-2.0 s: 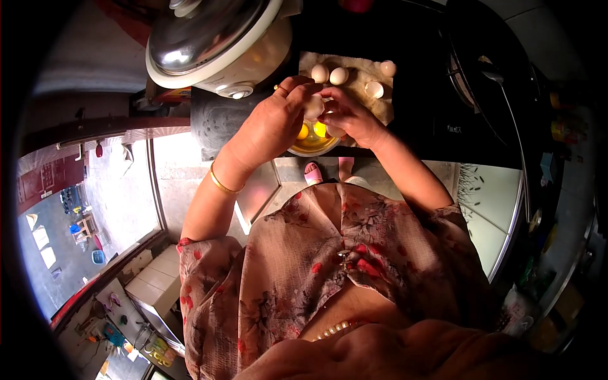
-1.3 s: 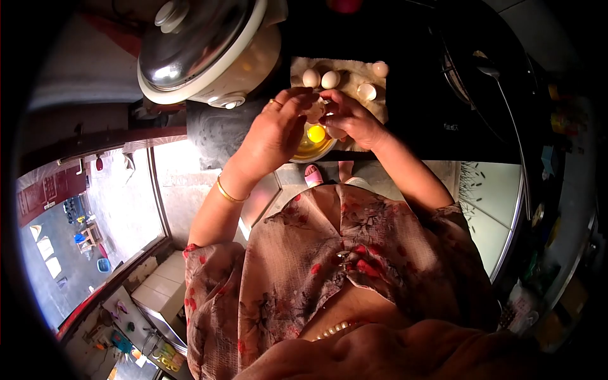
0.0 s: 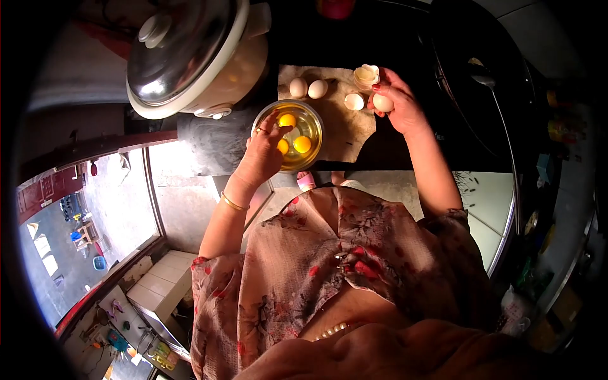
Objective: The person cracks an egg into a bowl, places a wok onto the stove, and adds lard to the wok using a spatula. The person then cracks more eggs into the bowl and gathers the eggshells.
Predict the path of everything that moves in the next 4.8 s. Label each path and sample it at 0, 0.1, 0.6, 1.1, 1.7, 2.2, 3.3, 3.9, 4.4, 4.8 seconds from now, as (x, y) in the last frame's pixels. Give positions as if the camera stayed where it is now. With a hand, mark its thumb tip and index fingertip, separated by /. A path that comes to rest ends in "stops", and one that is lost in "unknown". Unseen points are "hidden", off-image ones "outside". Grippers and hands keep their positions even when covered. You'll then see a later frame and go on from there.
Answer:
cracked eggshell: (367, 75) (368, 80) (356, 92) (335, 85) (332, 93) stops
pale egg: (382, 102) (384, 104) (371, 113) (352, 101) (361, 93) (335, 132) (304, 130) (301, 125) (302, 133) (295, 130)
cream egg: (317, 88) (317, 88) (317, 88) (316, 87) (315, 86) (289, 131) (278, 145) (282, 139) (276, 149) hidden
left hand: (277, 144)/(288, 124) (284, 145)/(292, 123) (290, 129)/(294, 110) (313, 99)/(315, 89) (315, 91)/(316, 78) (286, 136)/(292, 125) (272, 145)/(283, 137) (275, 140)/(284, 130) (277, 141)/(283, 128) (292, 144)/(285, 128)
right hand: (377, 84)/(368, 70) (379, 87)/(371, 76) (362, 100)/(358, 89) (343, 90)/(344, 91) (350, 78)/(349, 71) (336, 124)/(325, 119) (315, 118)/(297, 115) (298, 127)/(297, 105) (305, 122)/(296, 120) (297, 134)/(292, 122)

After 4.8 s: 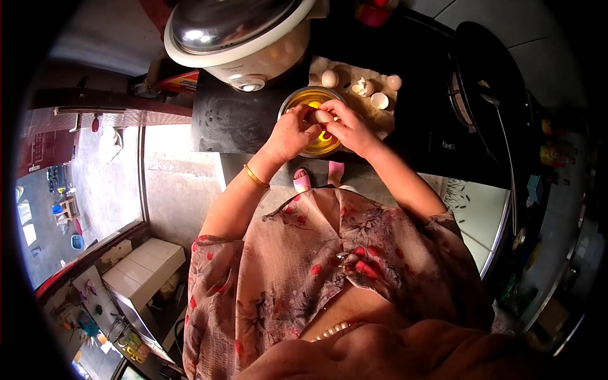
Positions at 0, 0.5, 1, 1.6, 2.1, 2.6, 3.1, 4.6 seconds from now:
pale egg: (323, 116) (319, 117) (315, 117) (317, 115) (316, 113) (313, 112) (316, 108) (334, 124)
left hand: (319, 128)/(313, 112) (319, 130)/(312, 118) (316, 130)/(309, 117) (316, 128)/(311, 114) (316, 127)/(310, 113) (308, 125)/(307, 110) (300, 124)/(309, 98) (316, 130)/(324, 126)
right hand: (325, 120)/(321, 108) (326, 124)/(321, 110) (323, 125)/(318, 111) (324, 122)/(317, 107) (323, 119)/(316, 106) (323, 117)/(315, 104) (338, 113)/(325, 104) (337, 123)/(330, 113)

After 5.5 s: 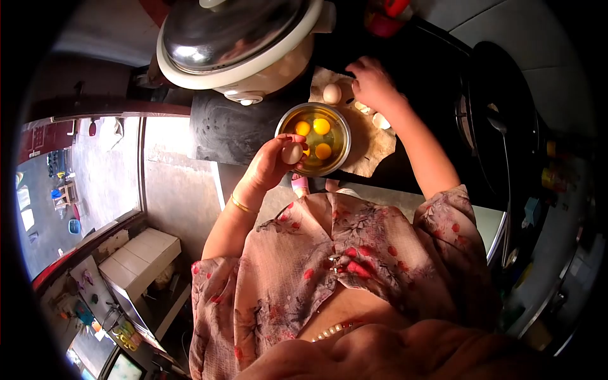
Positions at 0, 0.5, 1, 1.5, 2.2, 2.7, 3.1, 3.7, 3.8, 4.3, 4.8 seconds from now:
pale egg: (345, 93) (360, 71) stops
light brown egg: (332, 93) (323, 79) (319, 127) (316, 123) (333, 126) (320, 131) (313, 129) (306, 128) (306, 128) (315, 126) (332, 129)
cream egg: (292, 153) (290, 141) (304, 137) (308, 130) (299, 134) (295, 138) hidden hidden hidden hidden hidden
left hand: (284, 138)/(300, 138) (290, 147)/(298, 133) (296, 133)/(306, 130) (297, 131)/(309, 129) (286, 128)/(301, 124) (309, 142)/(312, 121) (308, 141)/(303, 132) (304, 140)/(300, 124) (307, 140)/(299, 126) (291, 143)/(292, 123) (284, 142)/(288, 106)
right hand: (354, 81)/(348, 71) (323, 90)/(322, 81) (319, 136)/(315, 112) (318, 132)/(317, 108) (344, 119)/(329, 110) (324, 137)/(318, 118) (318, 135)/(310, 121) (314, 133)/(308, 118) (312, 135)/(308, 119) (325, 132)/(310, 117) (329, 142)/(324, 113)

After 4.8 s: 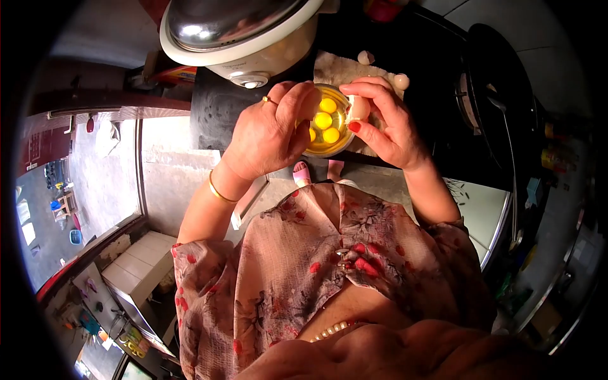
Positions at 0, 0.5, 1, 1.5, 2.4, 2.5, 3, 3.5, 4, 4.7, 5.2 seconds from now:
light brown egg: (357, 108) (347, 114) (366, 115) (366, 114) (318, 109) (323, 112) (369, 60) (367, 77) (364, 92) (366, 88) (366, 88)
cream egg: hidden hidden hidden hidden (309, 139) (312, 140) (301, 145) (277, 157) (261, 148) (287, 127) (305, 113)
left hand: (303, 124)/(308, 85) (304, 130)/(307, 96) (315, 138)/(346, 91) (317, 133)/(347, 89) (312, 121)/(321, 103) (315, 124)/(326, 110) (297, 121)/(313, 113) (266, 136)/(283, 129) (250, 142)/(265, 133) (263, 111)/(257, 93) (308, 114)/(305, 97)
right hand: (354, 123)/(349, 91) (346, 123)/(343, 103) (364, 128)/(368, 103) (367, 129)/(368, 101) (333, 132)/(325, 96) (338, 132)/(327, 97) (367, 68)/(368, 48) (358, 66)/(351, 48) (370, 99)/(362, 79) (378, 116)/(376, 89) (352, 127)/(344, 96)

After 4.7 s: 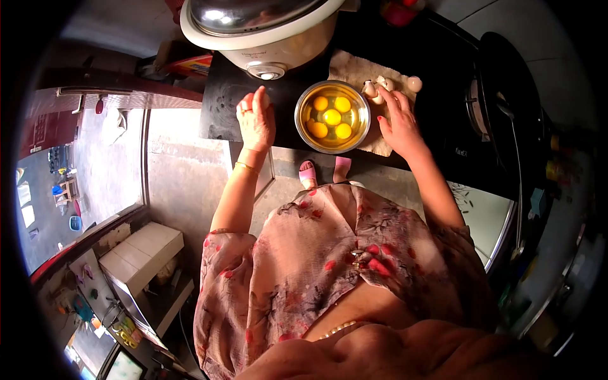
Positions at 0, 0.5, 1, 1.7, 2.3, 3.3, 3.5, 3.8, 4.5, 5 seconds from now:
cream egg: (290, 123) (309, 110) (342, 114) (340, 118) (337, 114) (364, 115) (343, 116) (339, 124) (335, 120) (333, 121)
open eggshell half: (410, 101) (410, 101) (410, 101) (410, 101) (410, 101) (410, 101) (410, 101) (410, 101) (419, 76) (407, 96)
left hand: (269, 106)/(263, 87) (312, 111)/(311, 94) (338, 121)/(340, 109) (334, 127)/(337, 112) (330, 124)/(333, 108) (323, 117)/(333, 99) (324, 115)/(335, 111) (324, 111)/(344, 112) stops
right hand: (384, 117)/(382, 89) (356, 126)/(350, 94) (347, 120)/(342, 106) (343, 122)/(342, 111) (346, 123)/(340, 109) (370, 120)/(363, 108) (363, 121)/(356, 110) (362, 122)/(353, 100) (423, 73)/(420, 69) (411, 94)/(407, 90)

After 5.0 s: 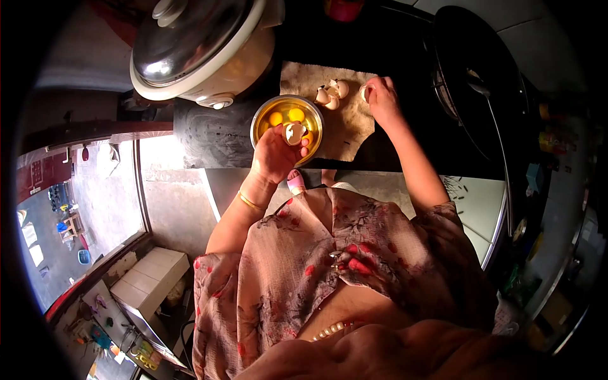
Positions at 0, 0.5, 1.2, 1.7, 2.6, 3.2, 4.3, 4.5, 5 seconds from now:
cracked eggshell: (339, 88) (339, 88) (339, 88) (339, 88) (354, 99) (388, 147) (376, 358) (358, 359) (350, 367)
pale egg: (332, 102) (332, 102) (332, 102) (332, 102) (358, 105) (393, 182) (374, 361) (356, 360) (348, 367)
light brown egg: (322, 96) (322, 96) (322, 96) (322, 96) (350, 93) (392, 159) (379, 359) (362, 359) (352, 367)
cream egg: (295, 133) (297, 129) (299, 119) (306, 126) (279, 132) (321, 116) (400, 318) (402, 318) (386, 355)
open eggshell half: (366, 93) (360, 97) (299, 148) (294, 149) (268, 162) (305, 139) (395, 323) (401, 319) (390, 357)
domed brown eggshell: hidden (366, 80) (299, 119) (288, 126) (259, 139) (304, 122) (405, 329) (409, 327) (393, 362)
left hand: (281, 126)/(300, 123) (285, 121)/(305, 119) (284, 114)/(306, 109) (278, 115)/(303, 110) (250, 129)/(274, 121) (294, 104)/(321, 106) (409, 313)/(404, 317) (414, 314)/(406, 319) (395, 353)/(388, 357)
right hand: (374, 89)/(369, 86) (367, 91)/(361, 83) (306, 138)/(289, 124) (349, 102)/(321, 78) (344, 113)/(347, 101) (374, 119)/(370, 107) (364, 340)/(371, 339) (350, 345)/(354, 343) (345, 357)/(343, 353)

